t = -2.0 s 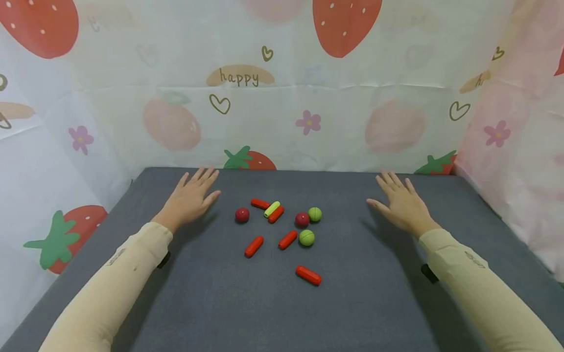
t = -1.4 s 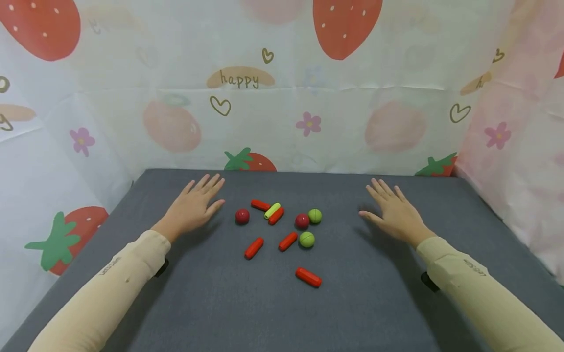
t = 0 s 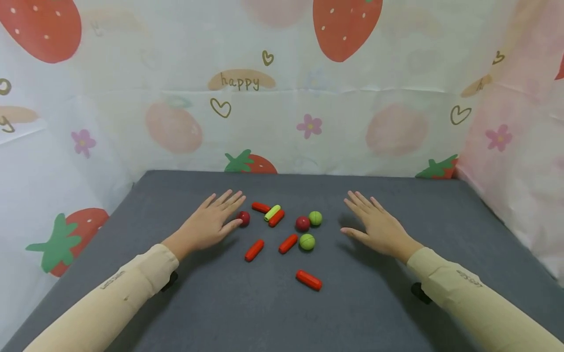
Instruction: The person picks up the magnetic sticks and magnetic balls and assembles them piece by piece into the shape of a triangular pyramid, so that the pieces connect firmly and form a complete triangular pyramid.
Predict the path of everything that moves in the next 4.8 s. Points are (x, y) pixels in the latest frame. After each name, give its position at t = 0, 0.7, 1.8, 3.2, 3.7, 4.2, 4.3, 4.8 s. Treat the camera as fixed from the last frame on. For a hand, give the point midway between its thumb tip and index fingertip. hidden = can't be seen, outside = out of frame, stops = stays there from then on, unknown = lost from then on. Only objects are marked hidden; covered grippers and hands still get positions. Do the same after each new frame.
red magnetic stick: (255, 250) (255, 250) (255, 250) (263, 240) (280, 232) (286, 235) (287, 235) (291, 239)
left hand: (243, 209) (249, 222) (254, 238) (262, 236) (275, 229) (283, 231) (283, 231) (288, 235)
right hand: (336, 213) (325, 221) (313, 227) (304, 234) stops

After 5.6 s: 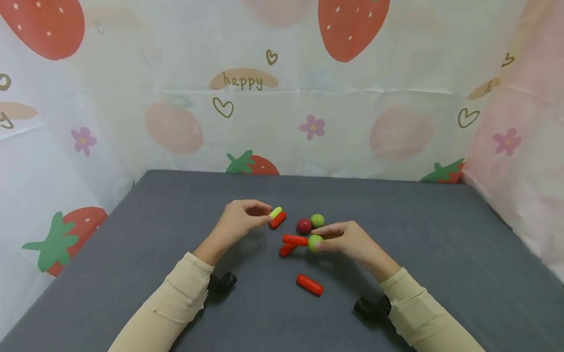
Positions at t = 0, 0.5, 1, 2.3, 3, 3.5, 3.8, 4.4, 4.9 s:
dark red magnetic ball: (242, 219) (242, 219) (245, 218) (257, 233) (270, 235) (272, 236) (274, 236) (275, 235) (281, 233)
left hand: (269, 212) (246, 205) (247, 213) (260, 229) (270, 231) (272, 232) (273, 232) (275, 231) (279, 228)

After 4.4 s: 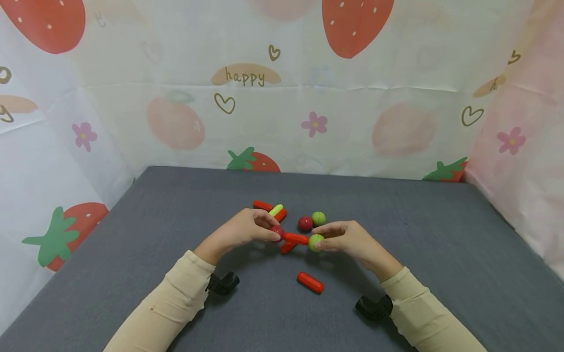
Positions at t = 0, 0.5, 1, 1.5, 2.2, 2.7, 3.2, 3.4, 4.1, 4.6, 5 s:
red magnetic stick: (296, 239) (299, 240) (306, 242) (312, 236) (311, 237) (312, 236) (311, 238) (312, 238) (313, 240) (314, 239) (324, 228)
green magnetic ball: (316, 242) (318, 250) (327, 255) (330, 249) (330, 250) (331, 250) (331, 251) (330, 252) (331, 255) (332, 254) (341, 245)
dark red magnetic ball: (277, 233) (282, 231) (290, 231) (296, 224) (295, 226) (297, 226) (297, 227) (297, 227) (298, 228) (300, 225) (311, 215)
red magnetic stick: (288, 247) (288, 247) (288, 247) (291, 243) (280, 244) (281, 239) (285, 239) (285, 239) (286, 239) (287, 238) (297, 226)
left hand: (276, 228) (281, 226) (288, 226) (286, 235) (275, 243) (277, 239) (281, 237) (281, 237) (281, 236) (282, 232) (285, 217)
right hand: (308, 234) (306, 240) (308, 240) (311, 234) (311, 237) (311, 236) (311, 237) (310, 239) (309, 240) (312, 238) (321, 228)

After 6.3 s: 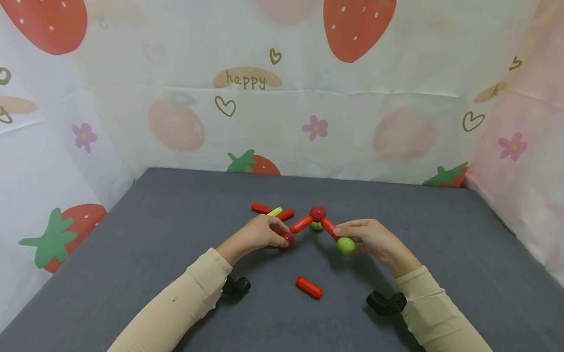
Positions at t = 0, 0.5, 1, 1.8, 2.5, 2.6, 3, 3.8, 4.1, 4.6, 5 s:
red magnetic stick: (330, 228) (323, 235) (323, 238) (313, 242) stops
green magnetic ball: (346, 244) (339, 251) (340, 253) (328, 254) (324, 255) stops
dark red magnetic ball: (317, 213) (310, 222) (309, 224) (300, 231) stops
red magnetic stick: (301, 224) (296, 234) (295, 236) (286, 241) (288, 237) stops
dark red magnetic ball: (287, 240) (272, 251) (278, 248) (271, 251) (271, 252) (271, 252) hidden hidden hidden hidden (272, 247)
red magnetic stick: (309, 287) (309, 287) (309, 287) (309, 287) (309, 287) (309, 287) (309, 287) (310, 280) (306, 261) stops
left hand: (286, 235) (270, 244) (273, 242) (270, 244) (272, 232) (277, 234) (298, 264) (300, 271) (296, 257) (294, 244) (272, 240)
right hand: (326, 227) (319, 234) (319, 236) (315, 241) (319, 244) stops

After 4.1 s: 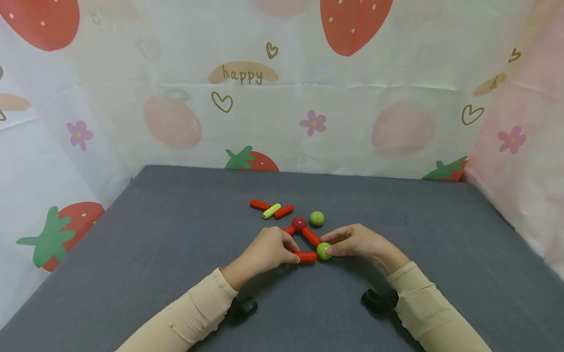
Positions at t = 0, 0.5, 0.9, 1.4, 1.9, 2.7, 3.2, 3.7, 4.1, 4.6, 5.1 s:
left hand: (295, 253) (292, 240) (270, 236) (275, 243) (276, 244) (275, 244) (272, 232) (266, 209) (269, 209) (267, 210) (272, 214)

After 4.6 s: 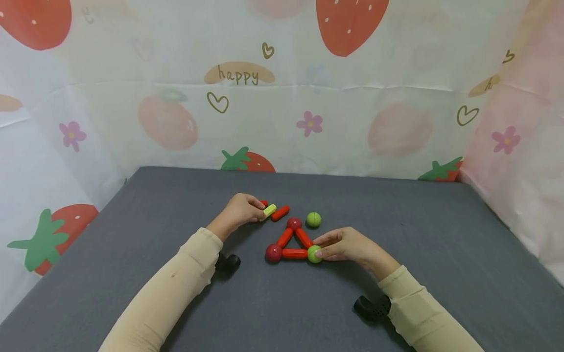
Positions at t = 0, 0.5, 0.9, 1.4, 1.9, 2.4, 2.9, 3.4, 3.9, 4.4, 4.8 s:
dark red magnetic ball: (294, 224) (294, 224) (294, 224) hidden hidden hidden (295, 224) (286, 230) (282, 236) stops
red magnetic stick: (285, 238) (285, 238) (285, 238) (285, 238) (285, 238) (285, 238) (285, 238) (282, 247) (283, 252) stops
dark red magnetic ball: (273, 253) (273, 253) (273, 253) (273, 253) (273, 253) (273, 253) (273, 253) (277, 267) (285, 273) stops
light green magnetic stick: (269, 211) (271, 215) (284, 218) (299, 231) (310, 236) stops
left hand: (264, 211) (268, 215) (281, 218) (297, 229) (307, 233) (308, 235) (290, 218) (282, 225) (275, 214) (276, 209) (276, 214)

